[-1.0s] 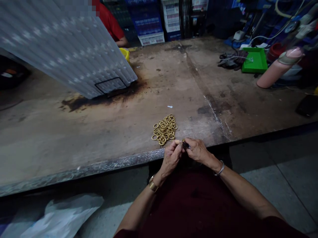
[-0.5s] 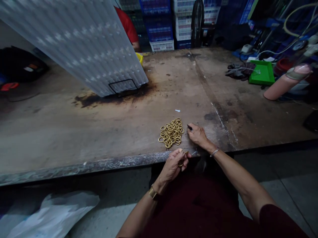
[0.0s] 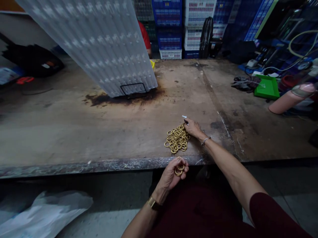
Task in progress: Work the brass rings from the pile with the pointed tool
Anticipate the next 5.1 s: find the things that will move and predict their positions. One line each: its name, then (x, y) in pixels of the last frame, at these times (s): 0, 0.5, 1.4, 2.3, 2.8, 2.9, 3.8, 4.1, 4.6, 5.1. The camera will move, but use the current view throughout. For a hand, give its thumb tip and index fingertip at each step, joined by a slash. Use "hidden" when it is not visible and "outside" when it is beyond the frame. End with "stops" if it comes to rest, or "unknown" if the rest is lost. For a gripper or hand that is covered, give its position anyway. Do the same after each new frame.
black pointed tool: (186, 122) (191, 121) (196, 149) (190, 157) (192, 149) (192, 146) (189, 153) (191, 151) (193, 148) (187, 156)
brass ring: hidden (187, 124) (188, 154) (186, 154) (189, 162) (189, 161) hidden hidden hidden hidden
left hand: (181, 159)/(184, 163) (183, 155)/(182, 159) (189, 155)/(188, 156) (186, 155)/(185, 157) (188, 161)/(187, 165) (188, 161)/(187, 165) (183, 152)/(182, 153) (184, 153)/(184, 155) stops
right hand: (185, 124)/(184, 121) (189, 125)/(188, 123) (189, 150)/(190, 155) (189, 157)/(187, 159) (193, 153)/(190, 152) (192, 148)/(190, 148) (186, 153)/(186, 153) (185, 150)/(187, 156) (187, 149)/(187, 155) (188, 158)/(184, 157)

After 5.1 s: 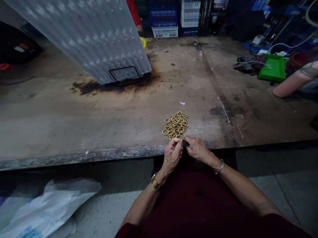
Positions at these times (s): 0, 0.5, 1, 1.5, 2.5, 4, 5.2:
black pointed tool: (185, 143) (186, 127) (184, 126) (192, 131) (191, 137) (184, 132) (193, 133)
left hand: (183, 141)/(182, 144) (179, 143)/(179, 148) (178, 144)/(179, 144) (182, 140)/(181, 137) (182, 140)/(181, 141) (176, 144)/(177, 144) (184, 144)/(185, 141)
right hand: (186, 145)/(183, 144) (184, 128)/(185, 126) (184, 128)/(183, 125) (186, 132)/(185, 132) (186, 137)/(186, 141) (182, 134)/(182, 130) (183, 137)/(185, 139)

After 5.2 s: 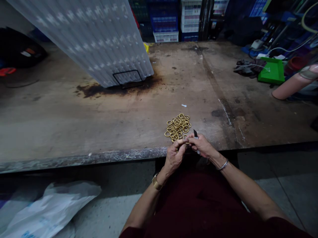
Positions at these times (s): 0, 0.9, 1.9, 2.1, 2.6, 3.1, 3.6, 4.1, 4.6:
black pointed tool: (196, 134) (195, 135) (189, 137) (193, 134) (187, 134) (192, 137) (190, 140) (191, 140) (194, 137)
handful of brass rings: hidden hidden hidden (180, 159) (177, 154) (173, 151) hidden hidden hidden
left hand: (187, 146)/(188, 142) (186, 142)/(185, 146) (185, 145)/(185, 146) (185, 147)/(185, 150) (181, 147)/(182, 144) (176, 140)/(177, 141) (183, 141)/(182, 142) stops
right hand: (186, 139)/(187, 140) (186, 136)/(187, 142) (193, 141)/(189, 139) (192, 136)/(190, 135) (186, 136)/(186, 133) (189, 139)/(188, 138) (187, 142)/(185, 143) (184, 140)/(187, 144) (188, 137)/(188, 141)

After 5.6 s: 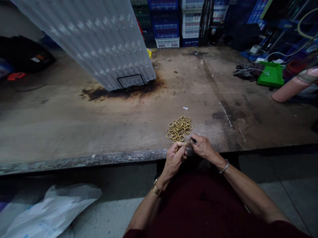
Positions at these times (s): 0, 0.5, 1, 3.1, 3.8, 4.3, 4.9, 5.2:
black pointed tool: (193, 139) (194, 138) (196, 135) (189, 130) (201, 134) (198, 136) (197, 139) (198, 139)
left hand: (187, 146)/(186, 148) (188, 150)/(187, 152) (193, 163)/(192, 169) (202, 162)/(203, 164) (189, 144)/(192, 137) (189, 143)/(191, 143) (189, 141)/(188, 143) (192, 143)/(190, 144)
right hand: (192, 142)/(189, 142) (195, 142)/(192, 140) (198, 137)/(195, 135) (189, 132)/(188, 129) (193, 137)/(196, 140) (190, 139)/(194, 141) (190, 139)/(190, 140) (190, 138)/(192, 142)

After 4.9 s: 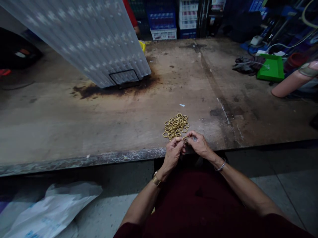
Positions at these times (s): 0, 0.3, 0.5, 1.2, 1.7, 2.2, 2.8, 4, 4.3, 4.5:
black pointed tool: (194, 138) (194, 137) (193, 138) (188, 142) (192, 129) (186, 127) (194, 129) (186, 138) (187, 134) (189, 130)
brass ring: (185, 139) (186, 141) (185, 140) (185, 140) (186, 142) (178, 144) hidden hidden hidden hidden
left hand: (185, 140)/(184, 141) (188, 142)/(186, 143) (188, 142)/(187, 144) (187, 141)/(185, 142) (184, 145)/(184, 146) (177, 140)/(179, 145) (186, 141)/(187, 136) (183, 134)/(182, 137) (184, 136)/(183, 141) (182, 138)/(182, 143)
right hand: (187, 138)/(186, 138) (187, 137)/(188, 141) (186, 137)/(188, 141) (189, 144)/(187, 144) (192, 133)/(190, 130) (186, 130)/(187, 126) (187, 135)/(188, 135) (187, 140)/(184, 140) (189, 137)/(185, 136) (189, 132)/(186, 130)

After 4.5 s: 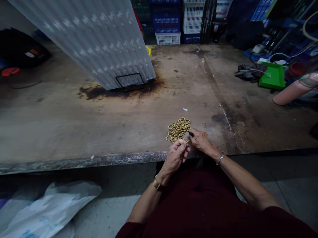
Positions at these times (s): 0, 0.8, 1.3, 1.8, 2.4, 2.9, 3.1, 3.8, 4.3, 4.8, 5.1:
black pointed tool: (191, 134) (188, 134) (189, 141) (190, 140) (184, 143) (184, 143) (189, 136) (178, 133) (186, 135) (188, 135) (190, 134)
handful of brass rings: hidden (176, 152) hidden hidden hidden hidden hidden (165, 156) hidden hidden hidden
brass ring: hidden hidden (182, 139) (183, 141) (182, 139) (182, 140) (186, 148) hidden hidden hidden hidden
left hand: (186, 144)/(185, 148) (180, 141)/(178, 140) (180, 139)/(179, 138) (184, 142)/(182, 144) (182, 140)/(181, 140) (183, 142)/(181, 145) (183, 148)/(183, 150) (166, 147)/(167, 149) (174, 138)/(174, 137) (180, 138)/(179, 139) (181, 139)/(181, 140)
right hand: (191, 136)/(188, 134) (185, 134)/(184, 133) (184, 141)/(184, 142) (184, 140)/(186, 142) (187, 146)/(183, 146) (188, 144)/(185, 141) (189, 139)/(187, 136) (178, 136)/(177, 134) (183, 136)/(182, 135) (181, 135)/(183, 140) (181, 135)/(184, 139)

